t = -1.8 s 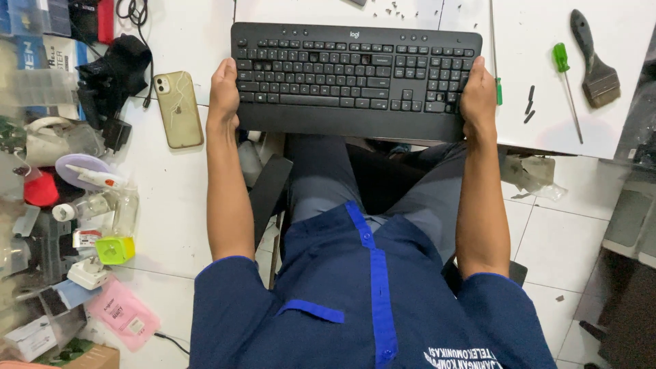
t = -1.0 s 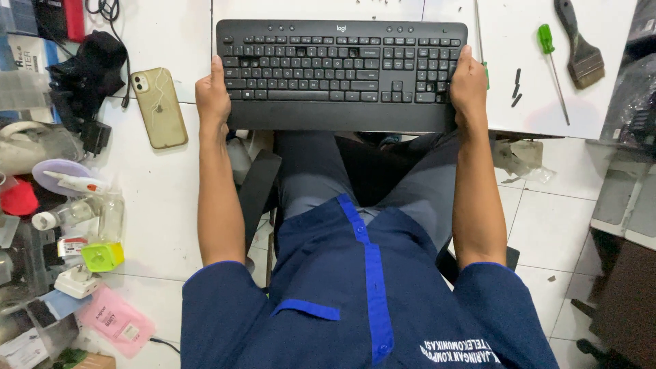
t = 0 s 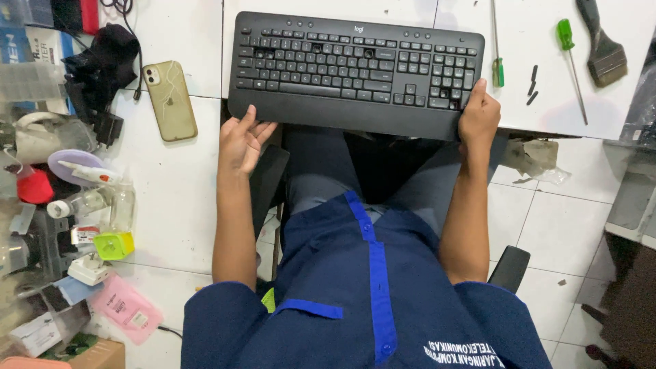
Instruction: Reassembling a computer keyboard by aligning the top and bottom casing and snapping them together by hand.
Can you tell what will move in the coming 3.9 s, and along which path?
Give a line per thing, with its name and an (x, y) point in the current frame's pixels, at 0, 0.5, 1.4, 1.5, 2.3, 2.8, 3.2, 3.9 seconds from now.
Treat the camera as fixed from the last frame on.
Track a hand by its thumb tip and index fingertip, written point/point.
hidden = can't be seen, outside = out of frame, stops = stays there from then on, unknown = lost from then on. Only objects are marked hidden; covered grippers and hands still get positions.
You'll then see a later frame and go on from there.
left hand: (252, 101)/(254, 102) (253, 113)/(255, 115) (310, 115)/(309, 122) (325, 116)/(323, 121) (333, 111)/(332, 115) (327, 116)/(330, 123) (298, 114)/(307, 124) (311, 119)/(308, 124)
right hand: (483, 79)/(470, 113) (441, 121)/(436, 128) (386, 119)/(383, 127) (382, 120)/(380, 128) (403, 115)/(392, 123) (445, 118)/(427, 131) (461, 124)/(444, 130) (462, 124)/(451, 134)

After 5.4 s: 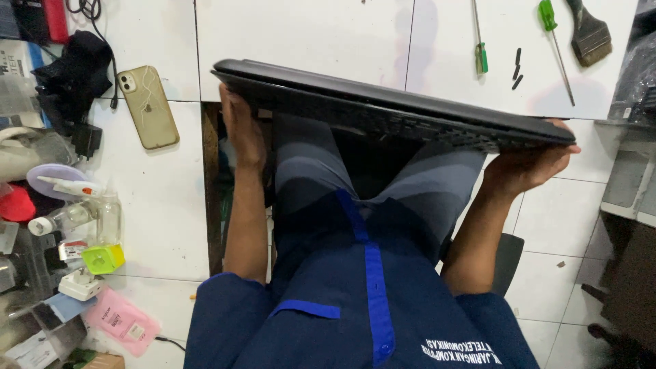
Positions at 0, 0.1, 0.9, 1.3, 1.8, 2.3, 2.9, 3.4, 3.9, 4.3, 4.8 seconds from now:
black Logitech keyboard: (390, 108) (381, 87) (342, 64) (343, 63) (348, 68) (339, 64) (337, 62) (331, 50) (319, 51) (315, 51) (313, 46)
left hand: (232, 96)/(239, 73) (205, 81)/(208, 47) (188, 66)/(185, 41) (191, 69)/(184, 48) (284, 59)/(281, 43) (275, 57)/(279, 42) (322, 76)/(328, 53) (326, 50)/(327, 32) (371, 54)/(367, 33) (367, 54)/(363, 33) (454, 55)/(460, 27)
right hand: (573, 150)/(551, 125) (571, 127)/(549, 104) (529, 80)/(503, 58) (528, 79)/(502, 60) (528, 80)/(501, 61) (457, 72)/(477, 46) (403, 65)/(411, 46) (428, 51)/(431, 27) (437, 61)/(441, 32) (457, 59)/(462, 33) (481, 57)/(475, 37)

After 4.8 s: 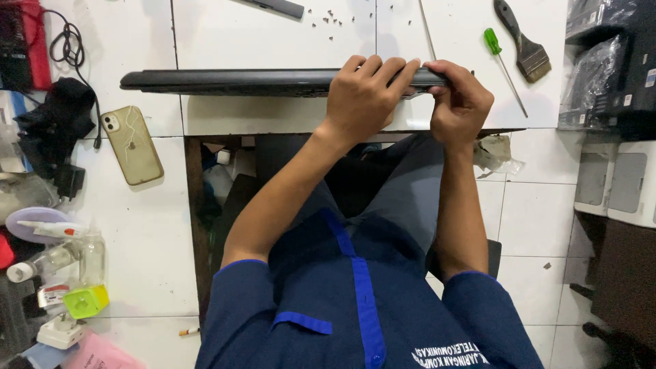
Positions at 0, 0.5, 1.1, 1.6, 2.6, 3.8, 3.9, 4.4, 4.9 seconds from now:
black Logitech keyboard: (289, 82) (288, 72) (280, 68) (277, 67) (273, 68) (276, 80) (274, 78) (280, 81) (289, 83)
left hand: (415, 83)/(416, 59) (408, 78)/(411, 62) (404, 85)/(404, 63) (385, 79)/(364, 61) (330, 41)/(312, 62) (240, 42)/(233, 59) (238, 38)/(230, 59) (171, 46)/(164, 63) (88, 46)/(135, 67)
right hand: (438, 82)/(431, 67) (429, 82)/(428, 68) (424, 87)/(420, 67) (426, 84)/(421, 69) (422, 95)/(418, 76) (340, 81)/(338, 70) (339, 81)/(337, 70) (339, 81)/(343, 72) (344, 79)/(346, 69)

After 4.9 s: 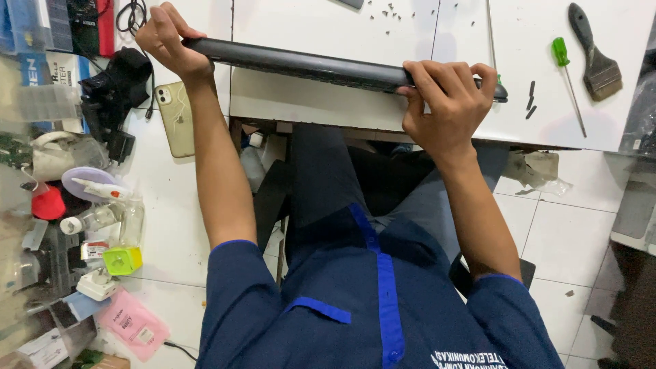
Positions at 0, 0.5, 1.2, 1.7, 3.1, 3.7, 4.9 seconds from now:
black Logitech keyboard: (343, 72) (341, 71) (340, 65) (334, 69) (321, 120) (285, 92) (405, 121)
left hand: (157, 15)/(195, 39) (158, 25)/(188, 48) (158, 17)/(189, 41) (158, 25)/(184, 48) (318, 133)/(307, 135) (299, 127)/(279, 107) (380, 117)/(364, 100)
right hand: (402, 74)/(406, 63) (408, 74)/(409, 62) (543, 59)/(485, 74) (522, 60)/(481, 70) (427, 179)/(416, 177) (402, 143)/(408, 139) (399, 151)/(401, 145)

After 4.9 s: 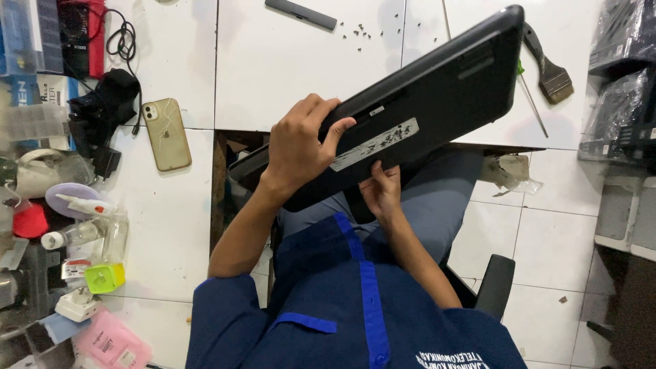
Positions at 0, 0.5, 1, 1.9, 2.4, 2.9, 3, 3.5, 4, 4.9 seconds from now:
black Logitech keyboard: (377, 123) (393, 121) (375, 123) (348, 113) (342, 102) (350, 98) (349, 96) (346, 95) (349, 92) (350, 90)
left hand: (352, 118)/(338, 105) (363, 120)/(354, 101) (353, 108)/(346, 94) (346, 113)/(329, 91) (347, 108)/(332, 86) (351, 105)/(338, 82) (345, 106)/(327, 77) (226, 55)/(225, 83) (197, 70)/(217, 79) (201, 50)/(215, 84)
right hand: (375, 152)/(376, 147) (367, 147)/(369, 138) (397, 149)/(400, 148) (448, 101)/(450, 89) (424, 104)/(435, 89) (372, 96)/(378, 85) (370, 94)/(377, 83) (369, 91)/(376, 80) (370, 89)/(377, 79) (373, 83)/(379, 76)

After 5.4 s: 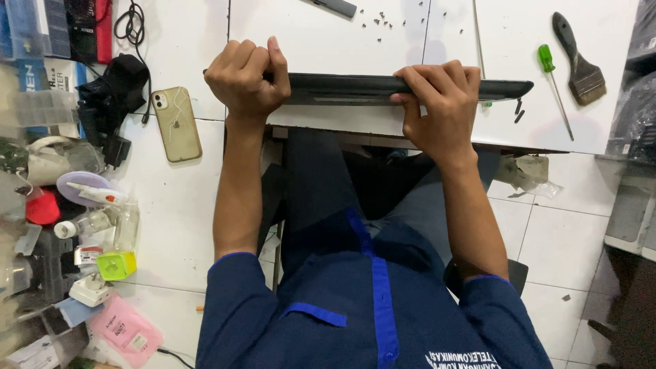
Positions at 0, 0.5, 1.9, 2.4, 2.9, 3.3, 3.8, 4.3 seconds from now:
left hand: (270, 40)/(264, 74) (268, 43)/(262, 74) (185, 74)/(216, 95) (188, 81)/(219, 88) (193, 68)/(217, 77) (208, 50)/(213, 78) (212, 45)/(226, 78) (207, 48)/(225, 80)
right hand: (394, 82)/(399, 75) (394, 87)/(395, 72) (355, 68)/(361, 52) (353, 69)/(360, 56) (357, 66)/(360, 55) (332, 83)/(342, 60) (246, 88)/(257, 68) (251, 94)/(266, 69)

